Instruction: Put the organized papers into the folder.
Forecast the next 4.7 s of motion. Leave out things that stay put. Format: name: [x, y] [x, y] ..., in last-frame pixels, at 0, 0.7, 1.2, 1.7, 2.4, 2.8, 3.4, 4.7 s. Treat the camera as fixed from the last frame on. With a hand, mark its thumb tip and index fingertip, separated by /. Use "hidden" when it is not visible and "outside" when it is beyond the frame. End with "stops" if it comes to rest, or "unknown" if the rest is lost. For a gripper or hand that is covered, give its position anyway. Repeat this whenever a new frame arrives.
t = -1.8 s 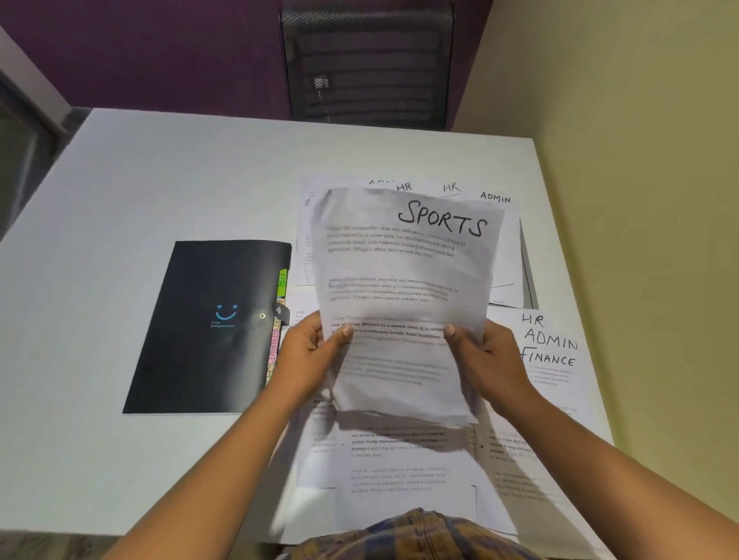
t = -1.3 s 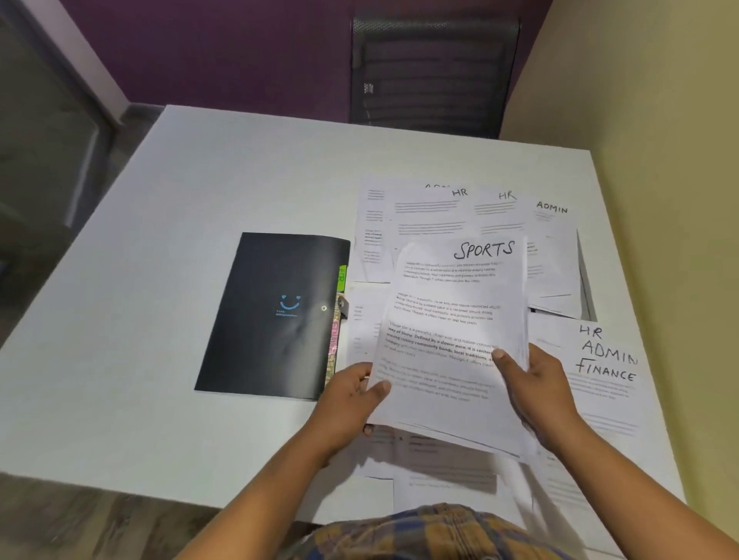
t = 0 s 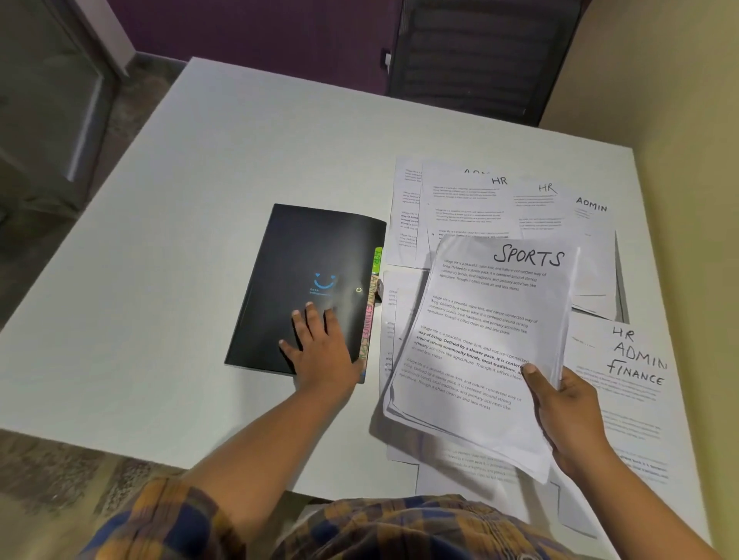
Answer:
SPORTS paper stack: [485, 346] [485, 334] [487, 301] [417, 240] [370, 242] [355, 247] [340, 250] hidden
black smiley folder: [309, 291] [300, 256] [301, 259] [300, 263] [278, 260] [288, 260] [274, 255] [297, 285]
left hand: [362, 358]/[326, 307] [338, 315]/[291, 265] [319, 317]/[312, 260] [338, 321]/[327, 269] [328, 313]/[301, 262] [338, 320]/[311, 266] [315, 309]/[295, 261] [346, 354]/[352, 311]
right hand: [525, 365]/[521, 359] [532, 349]/[526, 345] [531, 320]/[526, 314] [463, 249]/[461, 271] [411, 245]/[410, 260] [376, 239]/[379, 244] [349, 252]/[357, 254] [497, 404]/[496, 407]

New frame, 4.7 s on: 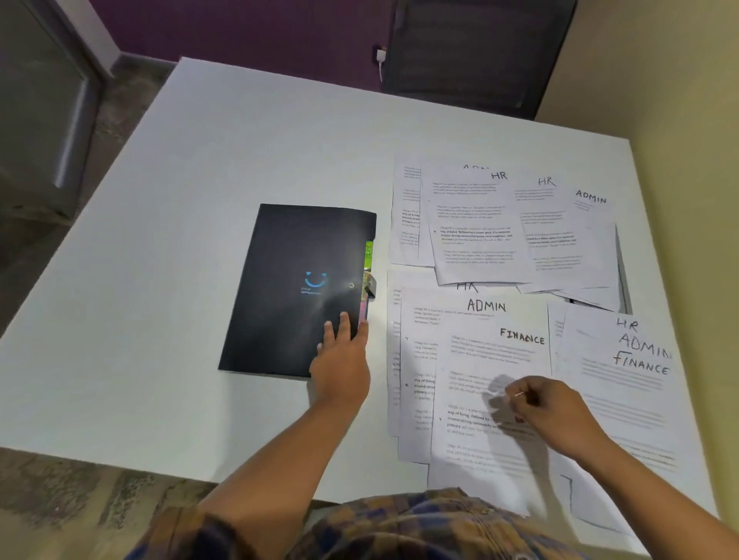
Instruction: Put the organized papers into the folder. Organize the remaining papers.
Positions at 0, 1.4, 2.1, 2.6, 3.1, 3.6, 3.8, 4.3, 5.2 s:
FINANCE sheet: [494, 416] [614, 443] [672, 414] [693, 375] outside hidden hidden hidden hidden
FINANCE sheet: [626, 427] [663, 455] [712, 411] [629, 403] [675, 396] [657, 403] [652, 388] [667, 380] [572, 283]
ADMIN sheet: [421, 375] [421, 375] [421, 375] [421, 375] [421, 375] [449, 382] [445, 393] [421, 435] [421, 435]
left hand: [354, 357]/[360, 314] [480, 422]/[457, 406] [485, 373]/[495, 367] [511, 346]/[523, 353] [528, 375]/[546, 380] [467, 408]/[445, 362] [451, 429]/[445, 370] [559, 354]/[521, 322] [472, 284]/[478, 277]
right hand: [510, 403]/[509, 406] [670, 467]/[701, 454] [732, 430]/[727, 418] [612, 397]/[604, 384] [627, 401]/[653, 401] [637, 402]/[644, 399] [662, 413]/[668, 408] [643, 399]/[636, 384] [618, 371]/[640, 375]

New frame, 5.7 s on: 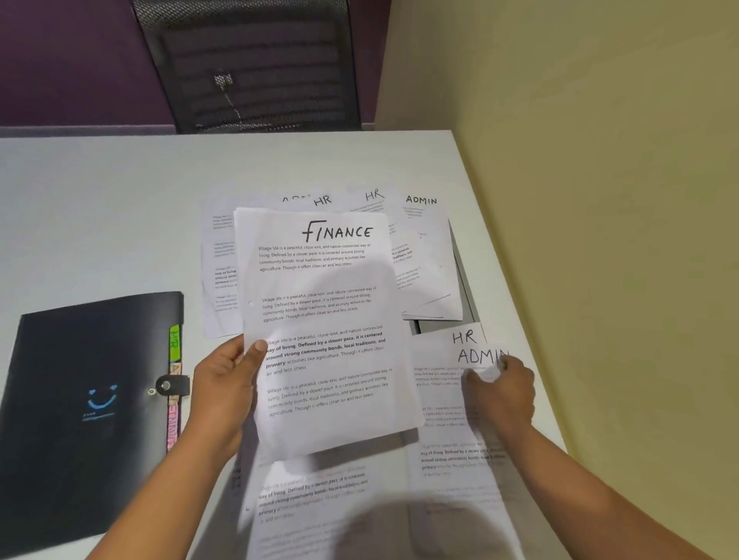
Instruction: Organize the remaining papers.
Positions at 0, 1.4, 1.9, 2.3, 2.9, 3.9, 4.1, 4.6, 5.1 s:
FINANCE sheet: [327, 329] [311, 323] [312, 320] [315, 348] [329, 366] hidden hidden hidden hidden
FINANCE sheet: hidden [436, 250] [497, 229] [416, 327] [359, 398] [348, 363] [351, 348] [375, 316] [380, 323]
left hand: [265, 343]/[273, 329] [254, 332]/[260, 319] [254, 334]/[260, 321] [269, 362]/[275, 345] [283, 405]/[289, 383] [292, 401]/[300, 390] [283, 381]/[294, 385] [241, 304]/[215, 311] [272, 302]/[228, 299]
right hand: [465, 371]/[499, 360] [450, 261]/[445, 271] [563, 262]/[555, 257] [490, 365]/[473, 365] [419, 390]/[409, 373] [391, 391]/[387, 372] [404, 365]/[394, 351] [422, 334]/[415, 323] [426, 338]/[420, 330]

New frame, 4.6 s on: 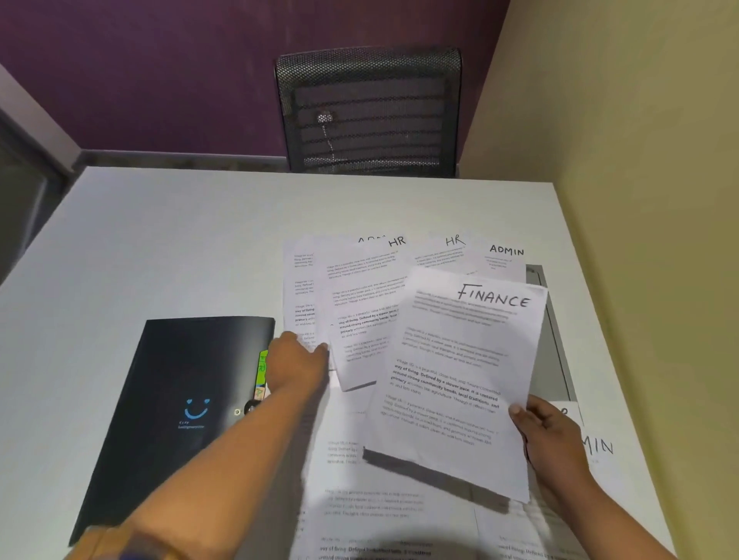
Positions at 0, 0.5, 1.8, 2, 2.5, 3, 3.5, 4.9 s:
FINANCE sheet: [460, 379] [464, 387] [454, 389] [455, 386] [452, 393] [498, 455] [500, 494] hidden
FINANCE sheet: [300, 294] [303, 293] [307, 298] [316, 298] [323, 299] [397, 469] [409, 531] [441, 501]
left hand: [327, 343]/[302, 345] [355, 344]/[314, 334] [339, 328]/[320, 330] [309, 317]/[311, 327] [255, 352]/[273, 353] [334, 475]/[313, 449] [365, 539]/[357, 492] [357, 516]/[375, 495]
right hand: [512, 410]/[505, 396] [517, 416]/[510, 404] [511, 416]/[501, 406] [513, 416]/[503, 402] [513, 427]/[502, 413] [499, 481]/[485, 460] [482, 527]/[477, 496] [473, 531]/[477, 520]

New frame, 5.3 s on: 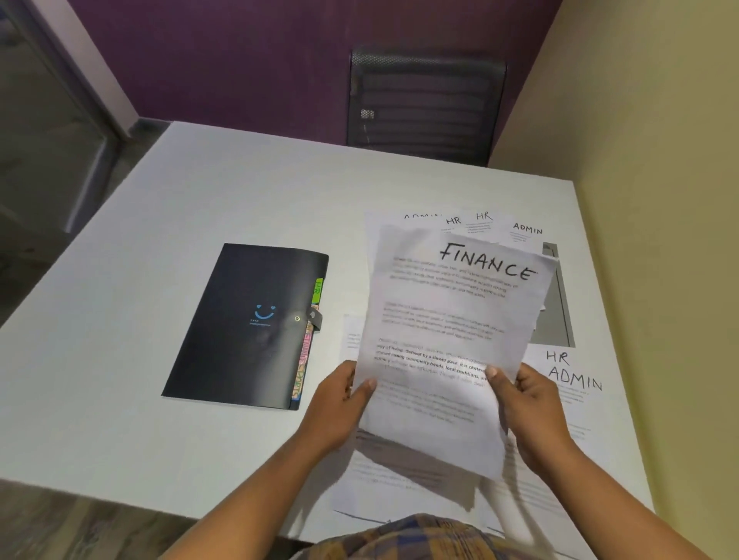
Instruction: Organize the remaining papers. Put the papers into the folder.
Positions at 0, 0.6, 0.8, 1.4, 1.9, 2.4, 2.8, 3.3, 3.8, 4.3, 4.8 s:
black smiley folder: [252, 323] [252, 323] [252, 323] [247, 324] [239, 317] [236, 313] [235, 315] [227, 315] [238, 315] [244, 330] [251, 337]
FINANCE sheet: [448, 346] [390, 358] [382, 357] [387, 370] [399, 339] [385, 315] [338, 292] [287, 316] [277, 311] hidden hidden
left hand: [375, 378]/[376, 380] [312, 400]/[307, 395] [294, 381]/[286, 383] [298, 378]/[263, 329] [261, 366]/[254, 332] [251, 368]/[242, 314] [248, 364]/[254, 323] [233, 355]/[231, 318] [246, 360]/[241, 318] [278, 383]/[278, 344] [312, 409]/[296, 367]
right hand: [488, 370]/[482, 363] [433, 379]/[426, 372] [424, 382]/[417, 374] [427, 389]/[420, 385] [440, 360]/[434, 353] [426, 337]/[422, 328] [380, 308]/[376, 305] [312, 318]/[310, 325] [285, 336]/[294, 326] [355, 355]/[347, 360] [480, 456]/[470, 453]

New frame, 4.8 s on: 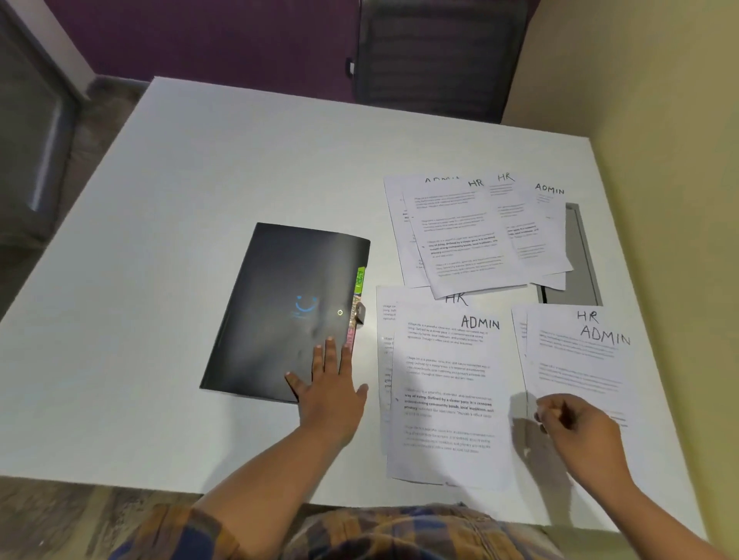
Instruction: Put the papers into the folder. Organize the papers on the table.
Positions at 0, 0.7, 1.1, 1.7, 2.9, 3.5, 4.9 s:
ADMIN sheet: [448, 393] [464, 390] [468, 388] [483, 384] [551, 359] [561, 358] [516, 318]
ADMIN sheet: [587, 398] [587, 398] [605, 405] [622, 392] [601, 346] [599, 362] [534, 336]
left hand: [364, 379]/[343, 340] [435, 402]/[405, 390] [441, 412]/[395, 382] [426, 379]/[439, 391] [495, 353]/[499, 347] [499, 356]/[511, 339] [476, 353]/[472, 333]
right hand: [544, 414]/[535, 412] [623, 411]/[616, 403] [619, 427]/[652, 417] [658, 408]/[659, 408] [581, 357]/[581, 345] [587, 362]/[596, 349] [566, 371]/[563, 354]

